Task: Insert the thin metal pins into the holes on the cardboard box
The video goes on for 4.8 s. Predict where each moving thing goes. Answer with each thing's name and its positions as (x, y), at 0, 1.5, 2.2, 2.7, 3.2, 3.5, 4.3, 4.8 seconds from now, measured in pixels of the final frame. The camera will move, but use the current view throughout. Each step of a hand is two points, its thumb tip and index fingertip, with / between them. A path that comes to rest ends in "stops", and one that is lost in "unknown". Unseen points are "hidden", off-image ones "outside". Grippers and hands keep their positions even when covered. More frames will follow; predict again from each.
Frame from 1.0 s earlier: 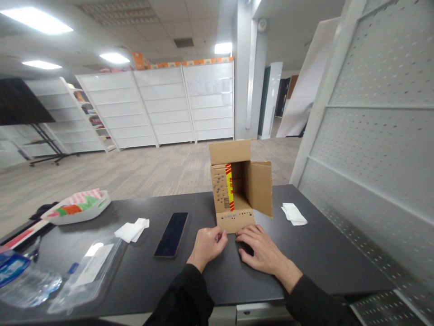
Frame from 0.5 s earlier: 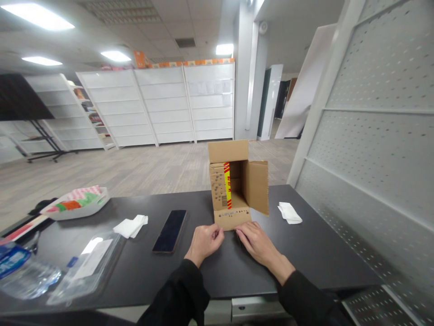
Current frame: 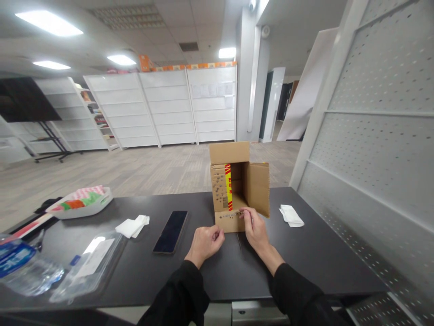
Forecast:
right hand: (246, 213)/(241, 211) (241, 215)/(237, 213) (241, 217)/(237, 214) (242, 218)/(237, 212) (242, 219)/(235, 213) (242, 220)/(236, 213) (243, 244)/(235, 243) (243, 248)/(236, 247)

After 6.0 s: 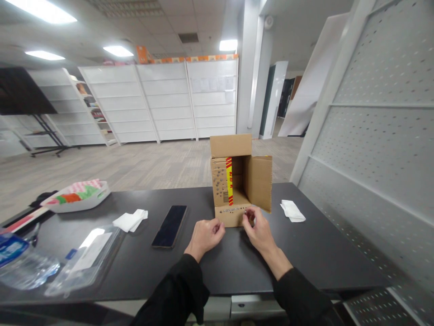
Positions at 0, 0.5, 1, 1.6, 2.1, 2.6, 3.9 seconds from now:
right hand: (245, 216)/(245, 213) (248, 210)/(246, 207) (246, 210)/(242, 209) (242, 211)/(238, 207) (243, 211)/(239, 210) (244, 212)/(240, 212) (292, 210)/(297, 209)

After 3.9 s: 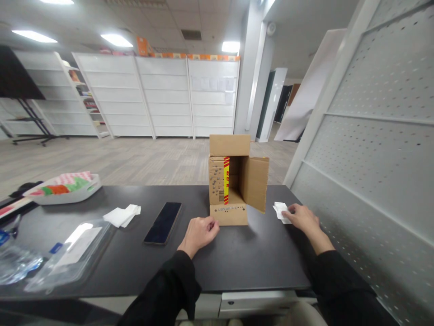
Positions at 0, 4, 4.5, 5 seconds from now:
white folded tissue: (283, 212) hidden hidden (349, 249)

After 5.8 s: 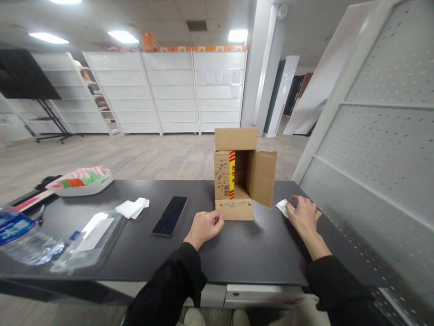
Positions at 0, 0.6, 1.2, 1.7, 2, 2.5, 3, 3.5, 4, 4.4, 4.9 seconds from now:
thin metal pin: hidden hidden hidden hidden hidden hidden (223, 205) (227, 231) hidden hidden hidden
right hand: (290, 202)/(292, 198) (228, 204)/(226, 206) (225, 207)/(223, 206) (226, 206)/(225, 206) (226, 206)/(226, 206) (227, 205)/(226, 206) (227, 206)/(226, 207) (232, 232)/(225, 234) (226, 237)/(222, 241) stops

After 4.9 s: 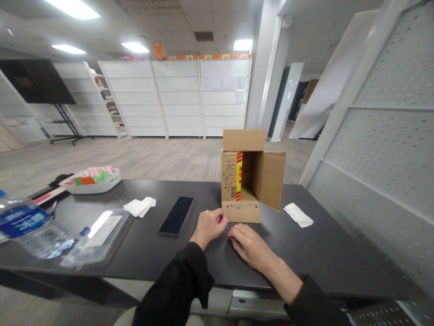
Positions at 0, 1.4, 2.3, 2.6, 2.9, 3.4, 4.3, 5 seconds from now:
right hand: (234, 238)/(230, 242) (233, 209)/(231, 202) (232, 211)/(229, 209) (233, 212)/(229, 205) (232, 212)/(228, 207) (233, 211)/(229, 207) (235, 208)/(234, 207) (235, 207)/(234, 207)

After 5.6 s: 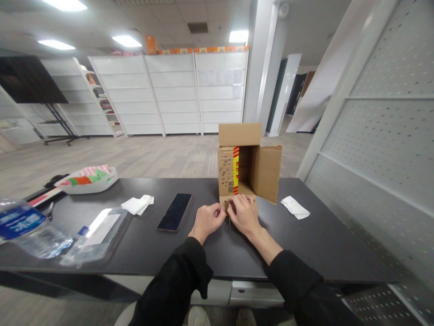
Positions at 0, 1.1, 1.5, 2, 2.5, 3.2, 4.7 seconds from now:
thin metal pin: hidden (229, 202) (233, 203) (235, 221) (234, 222) (231, 225) hidden
right hand: (231, 205)/(229, 204) (232, 203)/(230, 202) (236, 206)/(235, 206) (240, 221)/(238, 222) (238, 230)/(236, 233) (239, 234)/(235, 236) (232, 233)/(227, 233)

